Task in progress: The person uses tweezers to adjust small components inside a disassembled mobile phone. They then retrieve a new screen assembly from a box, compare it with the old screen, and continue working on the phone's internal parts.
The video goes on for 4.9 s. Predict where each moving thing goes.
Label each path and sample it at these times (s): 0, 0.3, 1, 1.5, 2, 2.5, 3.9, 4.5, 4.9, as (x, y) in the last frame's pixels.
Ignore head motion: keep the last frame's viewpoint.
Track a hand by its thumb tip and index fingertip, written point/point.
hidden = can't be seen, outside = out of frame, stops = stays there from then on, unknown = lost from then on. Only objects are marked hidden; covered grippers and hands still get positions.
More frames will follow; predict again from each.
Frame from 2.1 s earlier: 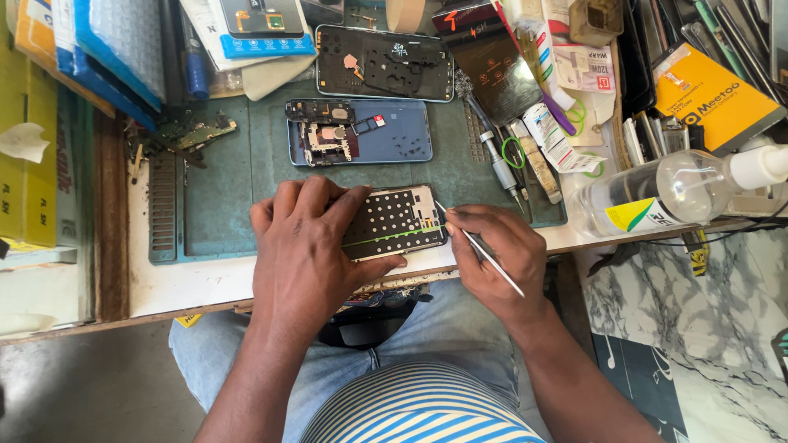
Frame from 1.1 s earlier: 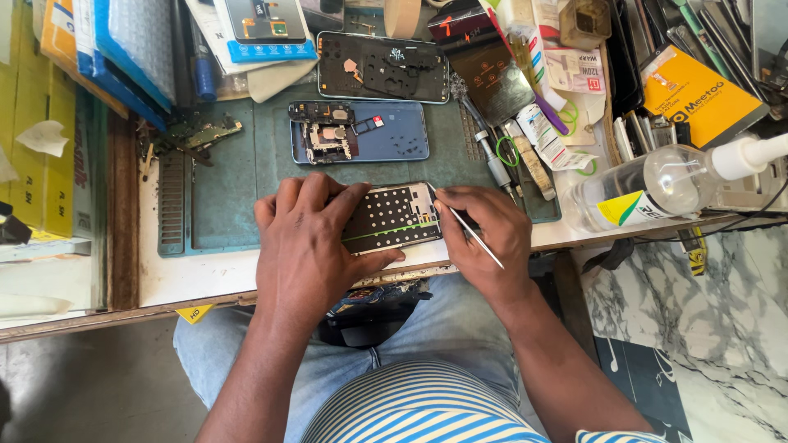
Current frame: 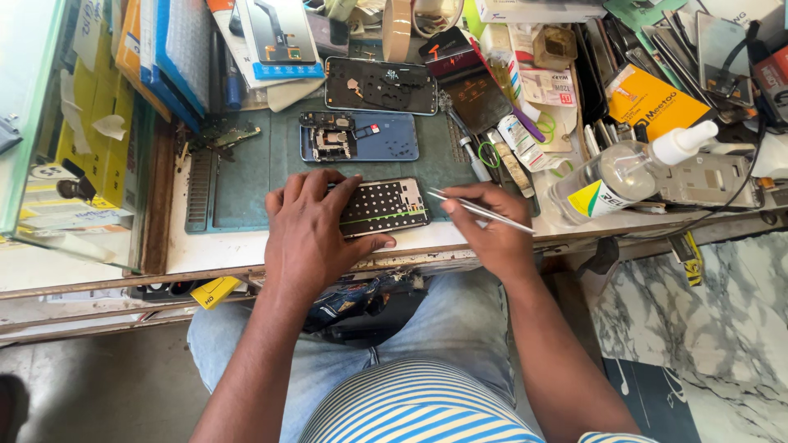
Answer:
black dotted phone frame with green rubber band: (372, 208) (372, 207) (373, 209) (373, 210) (371, 209) (364, 211) (340, 303) (351, 312) (351, 312)
metal tweezers: (480, 210) (471, 213) (473, 209) (451, 190) (485, 201) (484, 247) (471, 267) (425, 248) (430, 249)
left hand: (392, 246)/(354, 175) (393, 243)/(355, 176) (393, 245)/(355, 179) (392, 244)/(355, 180) (393, 244)/(355, 178) (355, 255)/(302, 180) (277, 261)/(330, 215) (284, 265)/(350, 226) (286, 266)/(351, 227)
right hand: (448, 206)/(448, 195) (438, 206)/(439, 195) (440, 199)/(441, 190) (419, 186)/(429, 174) (462, 195)/(466, 185) (449, 259)/(460, 240) (470, 269)/(439, 234) (399, 250)/(398, 225) (400, 252)/(400, 237)

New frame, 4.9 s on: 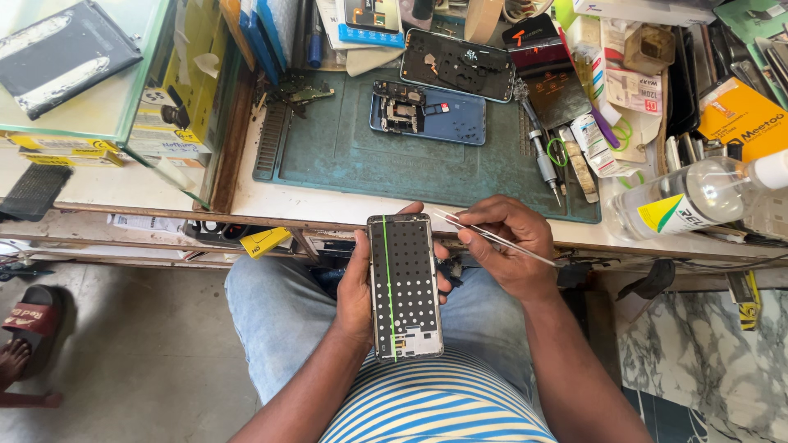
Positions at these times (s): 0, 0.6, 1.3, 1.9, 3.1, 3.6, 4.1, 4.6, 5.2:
black dotted phone frame with green rubber band: (405, 287) (404, 288) (407, 292) (408, 294) (418, 328) (422, 305) (430, 290) (422, 285) (420, 285)
metal tweezers: (495, 239) (499, 237) (500, 199) (543, 204) (485, 240) (496, 236) (481, 261) (493, 230) (479, 220)
left hand: (354, 230)/(417, 205) (354, 228)/(416, 205) (364, 233)/(421, 211) (360, 233)/(419, 214) (381, 247)/(459, 270) (422, 262)/(462, 258) (400, 212)/(457, 241) (391, 233)/(452, 256) (390, 234)/(451, 258)
right hand: (464, 237)/(466, 222) (465, 233)/(466, 216) (486, 201)/(503, 198) (510, 193)/(519, 190) (464, 234)/(456, 219) (467, 235)/(466, 221) (472, 342)/(449, 250) (461, 232)/(458, 210) (441, 224)/(441, 210)

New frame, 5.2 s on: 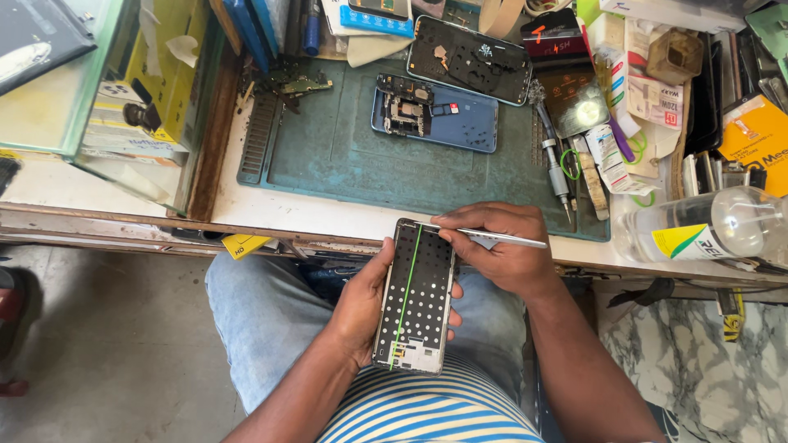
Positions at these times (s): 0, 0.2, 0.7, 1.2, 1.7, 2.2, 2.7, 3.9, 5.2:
black dotted phone frame with green rubber band: (415, 297) (414, 297) (416, 297) (415, 298) (416, 299) (418, 307) (420, 304) (419, 333) (404, 339)
metal tweezers: (485, 235) (480, 243) (484, 244) (475, 239) (500, 233) (473, 245) (475, 239) (478, 265) (489, 276)
left hand: (385, 240)/(450, 269) (386, 238)/(449, 270) (387, 239)/(450, 271) (387, 240)/(449, 270) (386, 247)/(448, 266) (392, 255)/(448, 273) (391, 251)/(450, 275) (390, 273)/(450, 287) (374, 268)/(422, 256)
right hand: (443, 236)/(444, 221) (442, 240)/(443, 226) (445, 240)/(449, 230) (438, 236)/(439, 219) (464, 236)/(453, 213) (436, 246)/(435, 235) (436, 245)/(439, 229) (441, 277)/(445, 265) (453, 273)/(449, 251)

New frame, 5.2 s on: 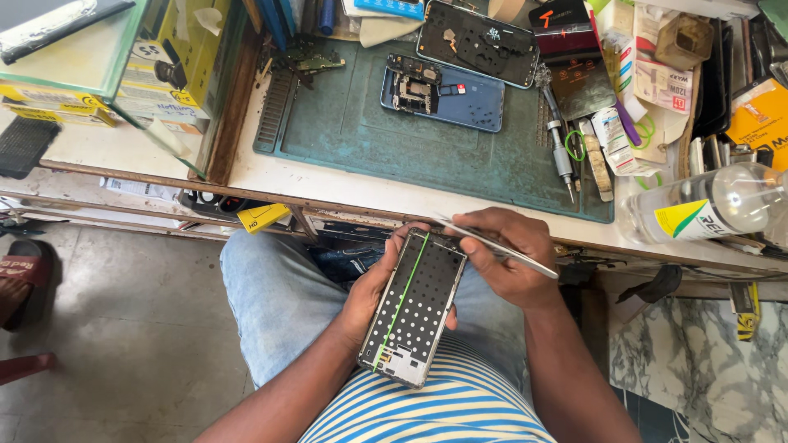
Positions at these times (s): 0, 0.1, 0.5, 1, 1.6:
metal tweezers: (496, 246) (488, 249) (483, 250) (480, 250) (474, 256)
right hand: (462, 243)/(458, 222) (455, 248)/(454, 228) (449, 252)/(452, 238) (447, 253)/(448, 239) (440, 257)/(442, 242)

